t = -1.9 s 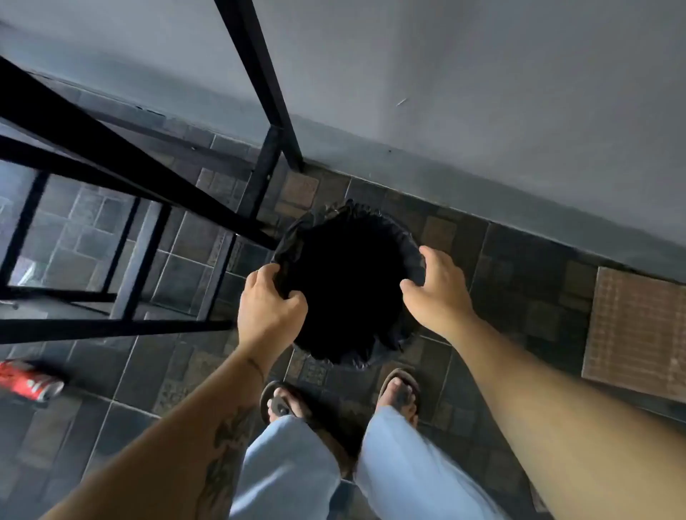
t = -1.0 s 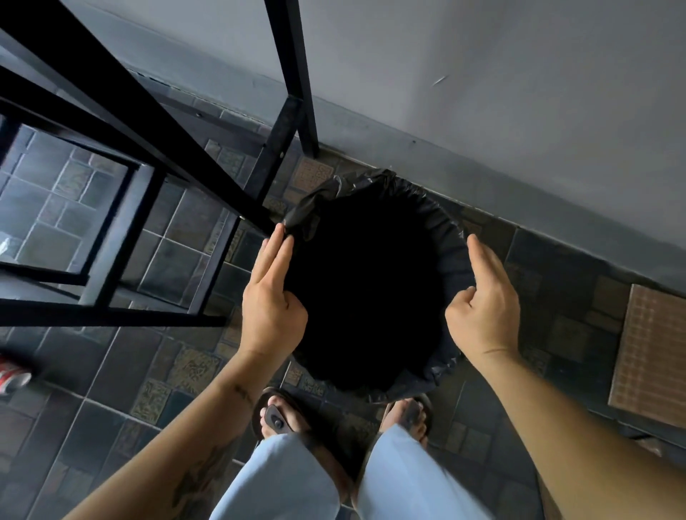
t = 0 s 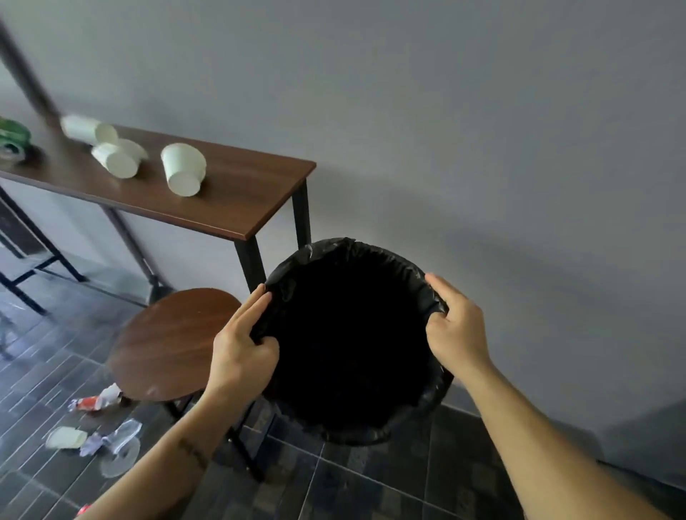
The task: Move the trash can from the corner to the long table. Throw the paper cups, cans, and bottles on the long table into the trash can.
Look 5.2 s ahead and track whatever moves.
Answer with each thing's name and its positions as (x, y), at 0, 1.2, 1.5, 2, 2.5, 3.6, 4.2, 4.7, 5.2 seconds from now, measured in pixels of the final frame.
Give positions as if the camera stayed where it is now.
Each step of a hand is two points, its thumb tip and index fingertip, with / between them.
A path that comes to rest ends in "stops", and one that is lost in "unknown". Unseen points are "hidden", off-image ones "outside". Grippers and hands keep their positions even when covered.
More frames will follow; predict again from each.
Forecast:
black lined trash can: (354, 341) outside outside (27, 273) (48, 286) (27, 275) (8, 259) outside outside
white paper cup: (183, 168) (183, 168) (183, 168) (183, 168) (173, 153) outside stops
white paper cup: (119, 158) (119, 158) (119, 158) (119, 158) (119, 158) (147, 162) (167, 167) (50, 287) (27, 312)
left hand: (263, 343)/(270, 288) outside outside outside outside outside outside outside outside
right hand: (442, 320)/(427, 274) (64, 268)/(50, 229) (50, 251)/(47, 219) (144, 185)/(142, 155) (156, 179)/(144, 152) (54, 176)/(51, 147) (98, 161)/(93, 138) outside outside

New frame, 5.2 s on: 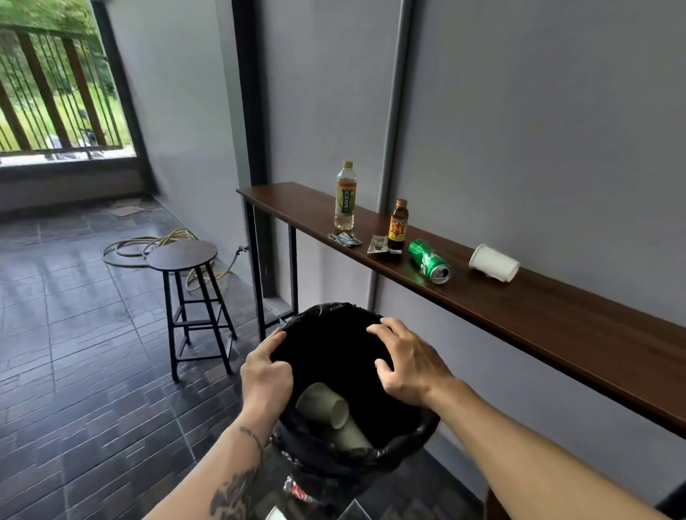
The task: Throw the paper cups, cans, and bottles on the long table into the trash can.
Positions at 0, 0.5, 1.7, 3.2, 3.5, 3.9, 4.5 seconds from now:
black lined trash can: (348, 395) (348, 364) (363, 328) (358, 330) (328, 327) (289, 326) (309, 315)
white paper cup: (494, 263) (494, 263) (494, 263) (425, 250) (329, 309) (323, 325) (323, 325)
green soda can: (430, 261) (424, 257) (349, 322) (329, 301) stops
left hand: (279, 376)/(288, 329) (275, 353)/(283, 312) (299, 314)/(306, 286) (299, 318)/(304, 290) (268, 314)/(273, 286) (227, 311)/(236, 283) (254, 304)/(255, 280)
right hand: (379, 359)/(368, 327) (427, 284)/(429, 259) (346, 330)/(340, 297) (437, 262)/(425, 231) (343, 302)/(322, 278) (300, 302)/(293, 269) (389, 236)/(415, 219)

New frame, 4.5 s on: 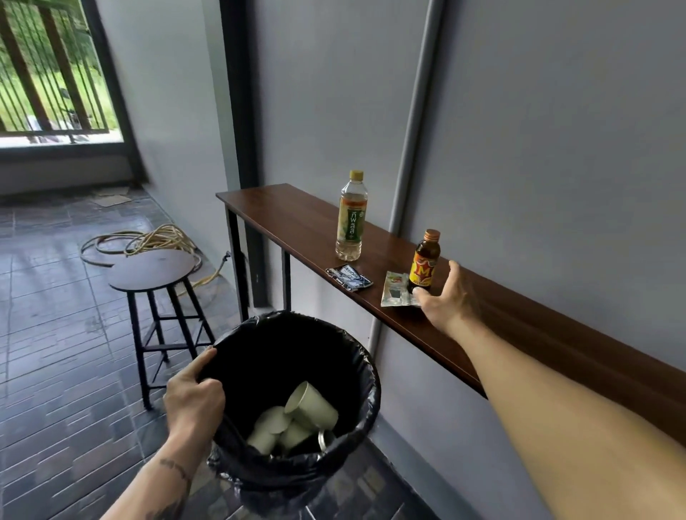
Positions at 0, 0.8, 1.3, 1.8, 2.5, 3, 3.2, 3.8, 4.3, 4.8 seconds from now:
black lined trash can: (294, 405) (304, 387) (304, 385) (292, 379) (302, 372) (306, 369) (307, 367) (304, 352) (270, 367) (197, 445)
small brown glass bottle: (424, 262) (411, 261) (291, 353) (272, 389) (272, 389) (272, 389) (272, 389) (272, 389) (272, 389) hidden
yellow-capped tea bottle: (350, 217) (350, 217) (350, 217) (350, 217) (350, 217) (350, 217) (350, 217) (350, 213) (267, 283) (234, 456)
silver wrapper: (400, 291) (400, 291) (400, 291) (404, 290) (334, 301) (288, 350) stops
small dark blue wrapper: (349, 279) (349, 279) (349, 279) (349, 279) (334, 278) (277, 434) stops
left hand: (210, 394)/(216, 349) (222, 388)/(221, 348) (220, 381)/(224, 339) (214, 381)/(212, 338) (232, 365)/(231, 324) (229, 370)/(228, 332) (233, 364)/(230, 326) (231, 355)/(224, 320) (189, 379)/(180, 340) (77, 456)/(90, 392)
right hand: (415, 287)/(452, 262) (397, 279)/(409, 270) (287, 388)/(300, 373) (347, 298)/(346, 276) (337, 324)/(320, 304) (337, 315)/(325, 304) (352, 270)/(358, 245) (335, 235)/(355, 217) (262, 314)/(267, 286) (191, 414)/(212, 346)

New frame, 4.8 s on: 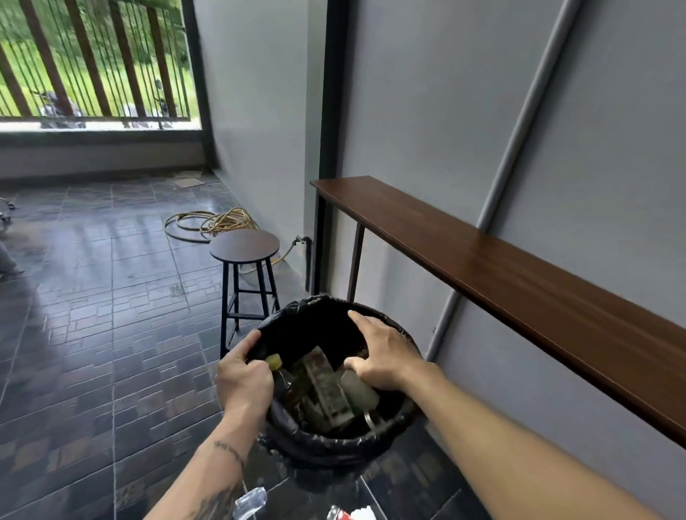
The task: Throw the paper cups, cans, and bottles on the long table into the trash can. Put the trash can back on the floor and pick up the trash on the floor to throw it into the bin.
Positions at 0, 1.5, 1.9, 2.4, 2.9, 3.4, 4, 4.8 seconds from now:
black lined trash can: (337, 388) (303, 378) (324, 416) (329, 416) (326, 413) stops
crushed clear plastic cup: (250, 503) (250, 503) (250, 503) (250, 503) (250, 503) (250, 503) (275, 500) (324, 463)
crushed red-label bottle: (339, 515) (339, 515) (339, 515) (339, 515) (339, 515) (339, 515) outside (375, 433)
left hand: (259, 377)/(262, 332) (257, 364)/(261, 346) (291, 410)/(290, 394) (300, 415)/(300, 396) (300, 407)/(299, 393) (279, 490)/(273, 470) (273, 515)/(277, 484) (323, 475)/(326, 445)
right hand: (344, 359)/(352, 308) (355, 382)/(353, 366) (357, 421)/(358, 395) (359, 426)/(363, 402) (357, 413)/(362, 397) (340, 491)/(347, 469) outside/(350, 507) (370, 447)/(379, 430)

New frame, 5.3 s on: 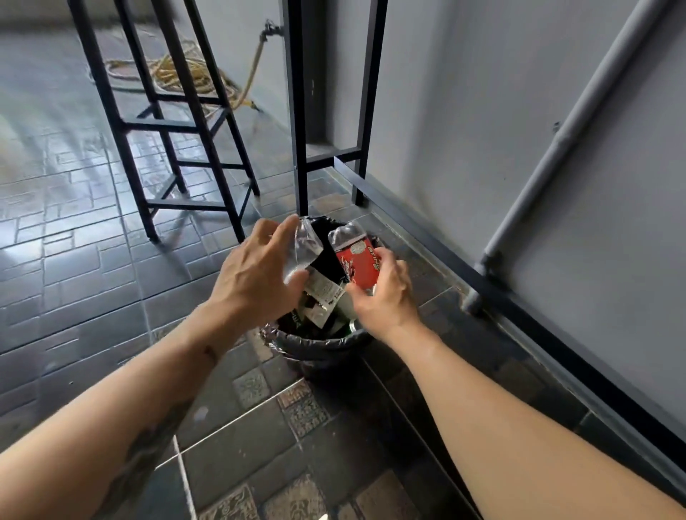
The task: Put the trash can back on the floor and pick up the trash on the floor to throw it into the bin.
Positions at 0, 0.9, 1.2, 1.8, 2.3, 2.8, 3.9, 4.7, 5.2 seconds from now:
crushed red-label bottle: (358, 258) (354, 305) stops
white paper cup: outside outside outside outside outside outside outside (296, 249) (304, 289)
clear plastic cup: outside outside outside outside outside outside outside (365, 264) (346, 271)
left hand: (306, 275)/(295, 213) (288, 311)/(308, 295) (305, 362)/(326, 343) outside outside outside outside (320, 282)/(287, 244) (289, 315)/(298, 296)
right hand: (346, 283)/(379, 246) (357, 323)/(362, 278) (372, 385)/(380, 337) outside outside outside outside (347, 270)/(385, 266) (391, 365)/(400, 322)

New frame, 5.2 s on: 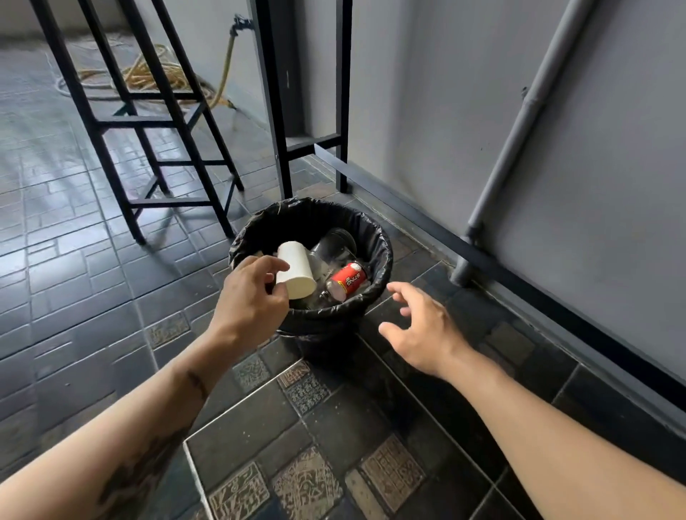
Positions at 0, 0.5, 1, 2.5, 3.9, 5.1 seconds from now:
crushed green-label clear bottle: outside outside outside outside (246, 206) (281, 248)
red Coca-Cola can: outside outside outside outside (342, 210) (349, 248)
left hand: (279, 285)/(287, 268) (168, 453)/(199, 421) outside outside (259, 134)/(223, 154) (250, 235)/(254, 211)
right hand: (383, 323)/(388, 284) (308, 455)/(303, 381) outside outside (334, 180)/(358, 161) (364, 236)/(385, 223)

